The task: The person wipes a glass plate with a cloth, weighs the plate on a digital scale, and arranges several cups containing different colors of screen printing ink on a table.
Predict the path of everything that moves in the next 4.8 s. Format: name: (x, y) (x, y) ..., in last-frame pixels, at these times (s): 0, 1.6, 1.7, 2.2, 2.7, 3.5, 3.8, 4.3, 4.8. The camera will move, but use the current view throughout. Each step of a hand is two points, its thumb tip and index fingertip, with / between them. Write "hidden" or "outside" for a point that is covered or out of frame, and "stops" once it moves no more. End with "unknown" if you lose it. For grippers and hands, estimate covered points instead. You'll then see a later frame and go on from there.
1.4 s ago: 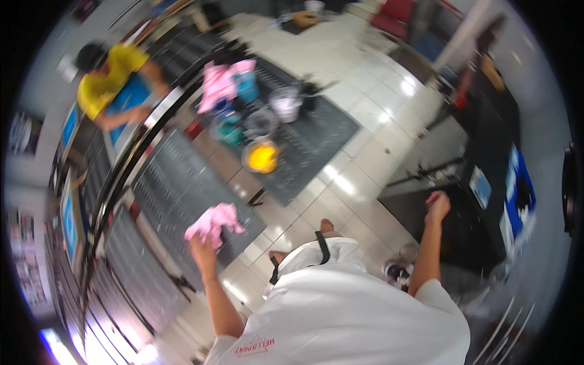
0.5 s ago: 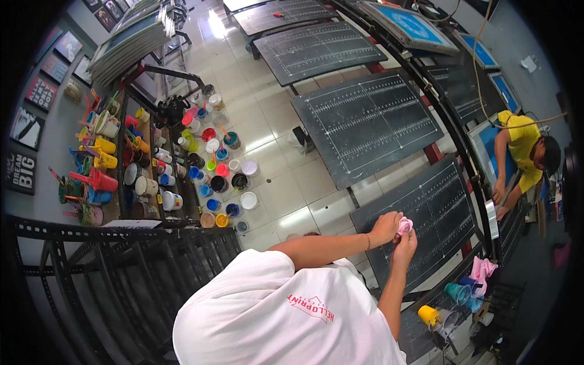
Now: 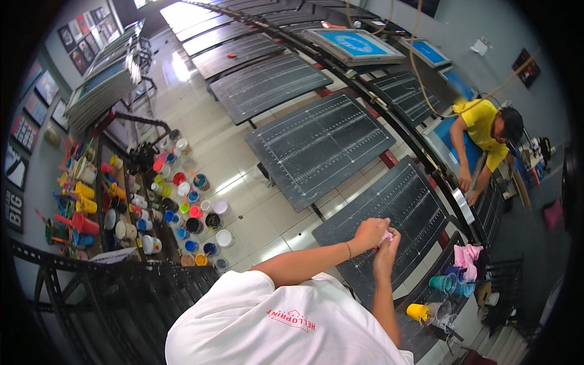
small pink cloth: (387, 236) (407, 236) (405, 238) (397, 242) (410, 238) (422, 232) (426, 247) (417, 247) (420, 242)
left hand: (388, 220)/(384, 232) (404, 194)/(432, 211) (404, 196)/(430, 211) (403, 194)/(420, 194) (392, 184)/(424, 182) (412, 255)/(420, 242) (414, 247)/(423, 235) (416, 242)/(439, 212) (404, 262)/(429, 233)
right hand: (388, 235)/(382, 232) (421, 232)/(415, 231) (419, 233)/(413, 231) (411, 232)/(406, 235) (413, 233)/(413, 234) (419, 226)/(418, 228) (440, 234)/(424, 235) (431, 231)/(418, 235) (431, 227)/(418, 230)

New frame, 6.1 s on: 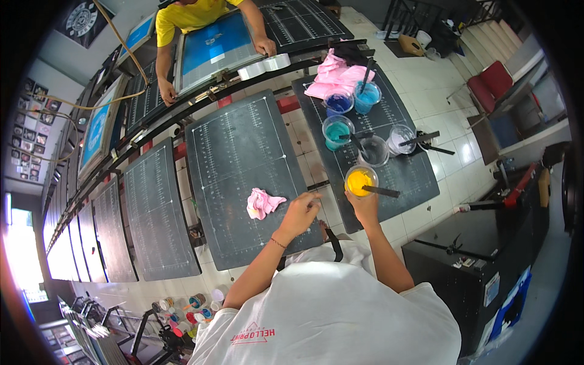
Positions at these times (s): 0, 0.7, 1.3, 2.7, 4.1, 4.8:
small pink cloth: (263, 203) (263, 203) (263, 203) (253, 221) (270, 207) (361, 198)
cup of yellow ink: (361, 182) (263, 160) (236, 160) stops
cup of teal ink: (338, 132) (338, 132) (336, 132) (267, 144) stops
cup of gray ink: (372, 151) (372, 151) (372, 151) (373, 154) (210, 170) (211, 169)
left hand: (319, 207)/(320, 196) (281, 168)/(267, 157) (250, 173)/(236, 172) (256, 222)/(252, 211) (234, 180)/(217, 174) (230, 230)/(216, 220)
right hand: (346, 192)/(359, 177) (305, 185)/(314, 158) (323, 142)/(340, 140) (357, 164)/(381, 163) (284, 211)/(277, 208) (387, 145)/(404, 145)

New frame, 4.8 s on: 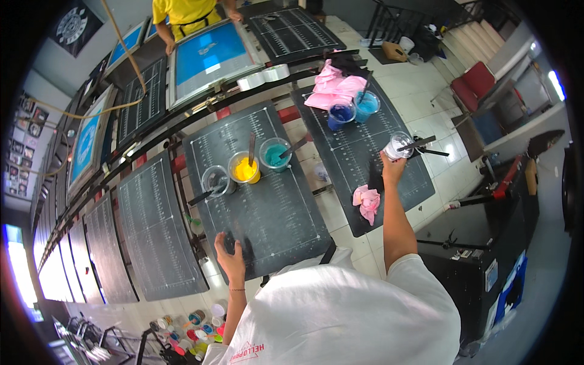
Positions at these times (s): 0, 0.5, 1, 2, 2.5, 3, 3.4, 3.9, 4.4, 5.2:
cup of white ink: (399, 147) (325, 174) (287, 188) stops
cup of black ink: (414, 147) (414, 147) (414, 147) (285, 227) (240, 229) (250, 207) stops
cup of dark blue ink: (341, 115) (341, 115) (341, 115) (341, 115) (341, 115) (341, 116) (355, 132) (259, 251) (218, 217) (219, 216)
cup of light blue ink: (366, 106) (366, 106) (366, 106) (366, 106) (366, 106) (366, 106) (366, 106) (366, 106) (366, 106) (376, 117)
left hand: (237, 243)/(221, 234) (251, 243)/(238, 233) (252, 248)/(239, 237) (292, 247)/(273, 222) (262, 228)/(241, 221) (269, 211)/(245, 203) (259, 234)/(241, 225) (280, 260)/(260, 240) (240, 217)/(221, 213) (213, 268)/(200, 263)
right hand: (384, 152)/(399, 151) (315, 183)/(325, 167) (316, 191)/(328, 172) (285, 242)/(290, 212) (292, 242)/(290, 223) (332, 127)/(345, 115) (343, 141)/(354, 132) (272, 261)/(268, 237) (318, 227)/(317, 221) (365, 121)/(377, 110)

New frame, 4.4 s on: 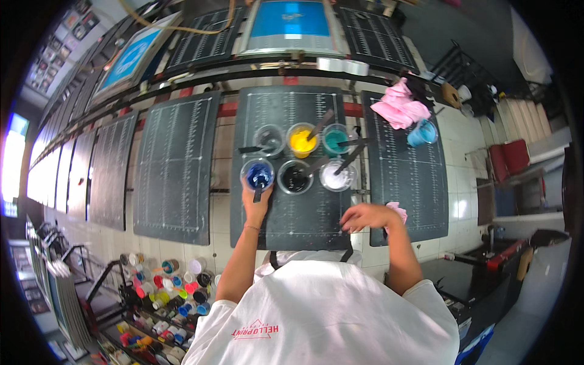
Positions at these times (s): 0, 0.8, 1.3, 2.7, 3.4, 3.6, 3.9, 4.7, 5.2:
small pink cloth: (397, 212) (397, 212) (397, 212) (397, 212) (397, 212) (397, 212) (397, 212) (391, 212) (383, 225)
cup of light blue ink: (422, 134) (430, 148) (236, 215) (246, 142) (237, 144) stops
left hand: (272, 185)/(254, 173) (226, 224)/(216, 215) (255, 237)/(235, 211) (252, 183)/(240, 161) (251, 156)/(243, 147) (253, 158)/(245, 147) (247, 177)/(231, 162) (268, 188)/(255, 173) (253, 214)/(244, 206)
right hand: (347, 224)/(344, 217) (421, 147)/(434, 143) (236, 244)/(239, 202) (337, 199)/(346, 176) (330, 191)/(336, 175) (328, 191)/(335, 175) (328, 192)/(336, 175) (385, 213)/(406, 205) (394, 212)/(386, 221)

